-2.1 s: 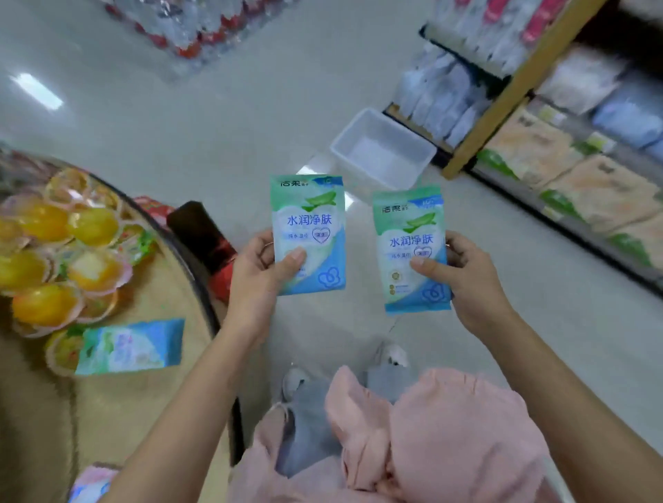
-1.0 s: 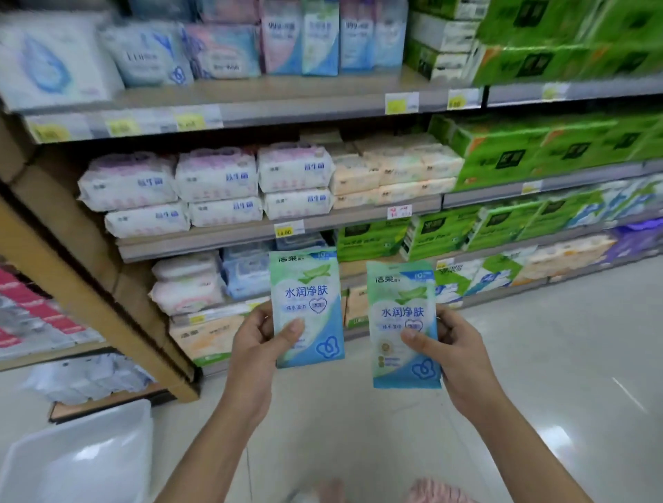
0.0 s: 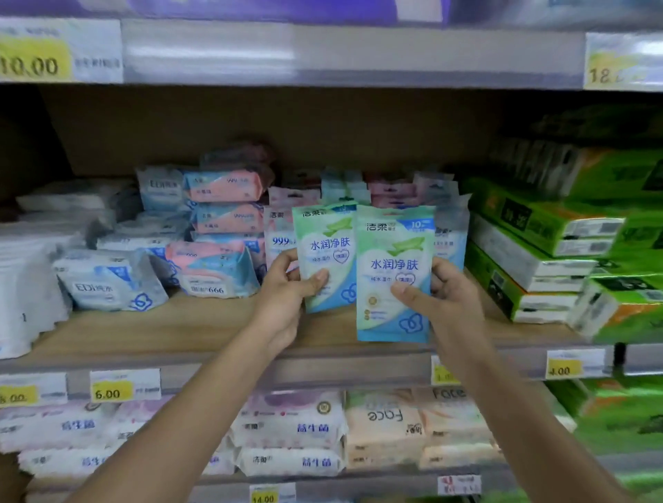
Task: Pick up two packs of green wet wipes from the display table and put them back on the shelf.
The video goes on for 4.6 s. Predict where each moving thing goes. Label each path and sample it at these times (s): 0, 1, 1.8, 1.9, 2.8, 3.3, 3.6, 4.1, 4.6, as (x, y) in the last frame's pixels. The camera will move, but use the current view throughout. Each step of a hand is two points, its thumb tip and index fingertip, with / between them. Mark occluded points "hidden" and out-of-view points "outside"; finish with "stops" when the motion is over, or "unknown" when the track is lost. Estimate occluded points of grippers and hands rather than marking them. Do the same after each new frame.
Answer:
green wet wipes pack: (394, 274) (365, 270) (350, 270) (351, 266) (338, 282) hidden hidden hidden hidden
left hand: (325, 274)/(313, 256) (332, 271)/(322, 252) (352, 293)/(343, 262) (348, 292)/(343, 259) (234, 414)/(238, 407) unknown
right hand: (394, 288)/(400, 265) (365, 276)/(373, 261) (349, 284)/(356, 254) (347, 282)/(357, 252) (306, 386)/(302, 387) outside unknown

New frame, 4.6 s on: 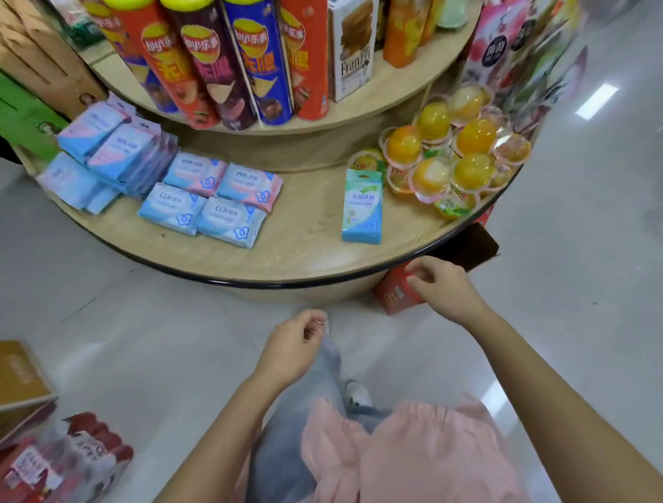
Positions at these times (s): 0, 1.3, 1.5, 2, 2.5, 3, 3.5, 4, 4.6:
green wet wipes pack: hidden (360, 203) (364, 209) (355, 221) (344, 219) (448, 308) outside outside hidden
green wet wipes pack: (363, 206) (390, 226) (404, 236) (402, 232) (391, 233) (473, 406) outside hidden hidden
left hand: (318, 325)/(325, 316) (374, 218)/(349, 211) (376, 229)/(342, 219) (361, 241)/(347, 235) (336, 238)/(333, 232) (418, 330)/(431, 322) outside outside unknown
right hand: (409, 271)/(404, 267) (395, 237)/(401, 234) (409, 250)/(413, 246) (404, 245)/(409, 244) (387, 250)/(394, 244) (439, 420)/(461, 424) outside unknown

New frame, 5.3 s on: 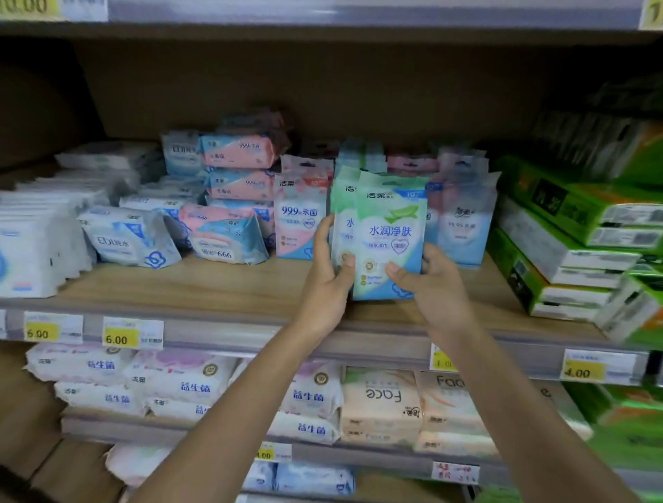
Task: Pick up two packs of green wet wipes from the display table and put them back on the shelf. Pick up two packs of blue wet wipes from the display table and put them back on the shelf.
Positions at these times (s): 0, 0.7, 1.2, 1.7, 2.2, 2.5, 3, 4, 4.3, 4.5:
green wet wipes pack: (346, 234) (332, 247) hidden hidden hidden hidden hidden hidden hidden hidden
green wet wipes pack: (390, 239) (372, 257) (367, 253) stops
left hand: (351, 254)/(340, 218) (354, 287)/(324, 235) (349, 290)/(333, 242) (274, 378)/(283, 364) outside unknown
right hand: (384, 266)/(390, 244) (370, 280)/(389, 259) (360, 286)/(397, 241) (329, 369)/(325, 361) outside unknown

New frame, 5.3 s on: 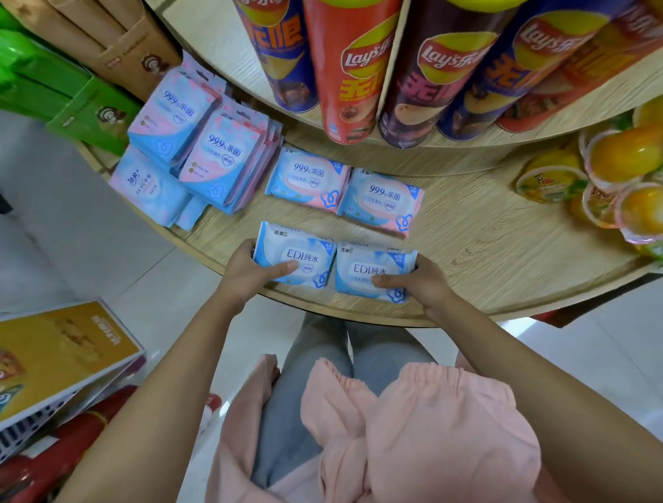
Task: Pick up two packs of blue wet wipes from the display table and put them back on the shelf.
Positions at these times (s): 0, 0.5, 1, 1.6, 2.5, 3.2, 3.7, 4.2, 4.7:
blue EDI wet wipes pack: (295, 256) (381, 242) outside outside hidden hidden hidden hidden hidden
blue EDI wet wipes pack: (374, 273) (478, 317) outside outside hidden hidden hidden hidden hidden
left hand: (298, 265)/(277, 248) (372, 262)/(377, 236) outside outside unknown
right hand: (373, 285)/(382, 267) (472, 344)/(496, 319) outside outside unknown

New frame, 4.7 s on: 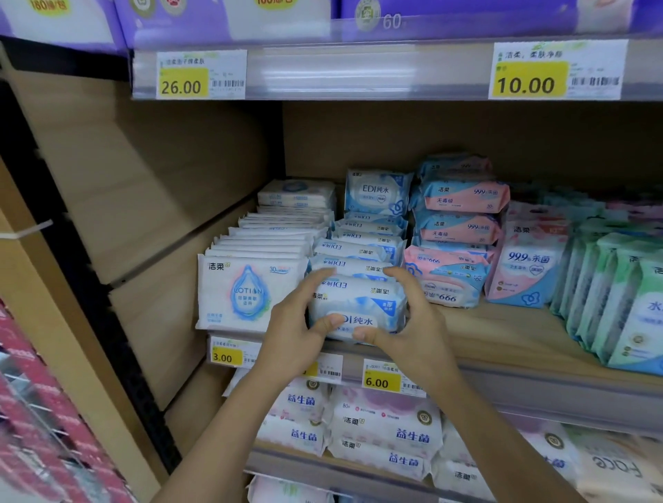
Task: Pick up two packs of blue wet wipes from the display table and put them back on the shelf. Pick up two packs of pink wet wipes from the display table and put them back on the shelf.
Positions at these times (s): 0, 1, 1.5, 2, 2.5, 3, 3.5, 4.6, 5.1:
blue EDI wet wipes pack: (357, 309) (352, 314) (342, 318) stops
left hand: (341, 318)/(332, 265) (330, 305)/(327, 276) (288, 359)/(294, 349) outside unknown
right hand: (352, 334)/(381, 272) (360, 329)/(386, 279) (401, 354)/(393, 362) outside unknown

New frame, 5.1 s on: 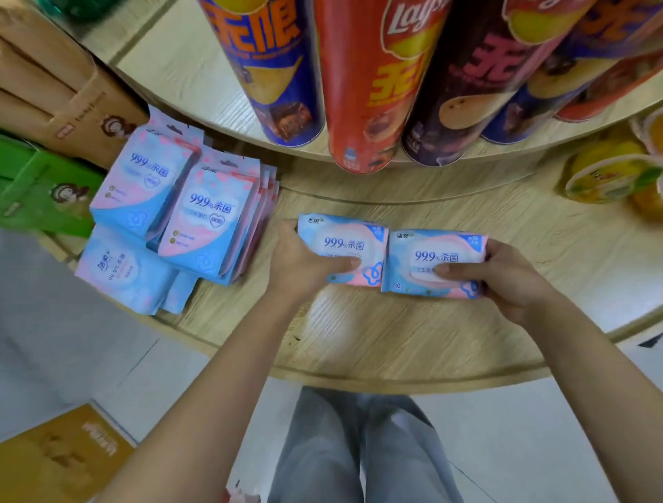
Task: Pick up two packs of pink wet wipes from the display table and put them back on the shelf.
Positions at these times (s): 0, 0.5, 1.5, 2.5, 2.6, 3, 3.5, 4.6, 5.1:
pink and blue wet wipes pack: (343, 250) (373, 290) hidden hidden hidden hidden hidden hidden hidden
pink and blue wet wipes pack: (435, 263) (498, 299) hidden hidden hidden hidden hidden hidden hidden
left hand: (361, 264)/(319, 235) (378, 311)/(365, 282) unknown
right hand: (437, 281)/(437, 253) (502, 325)/(505, 281) unknown

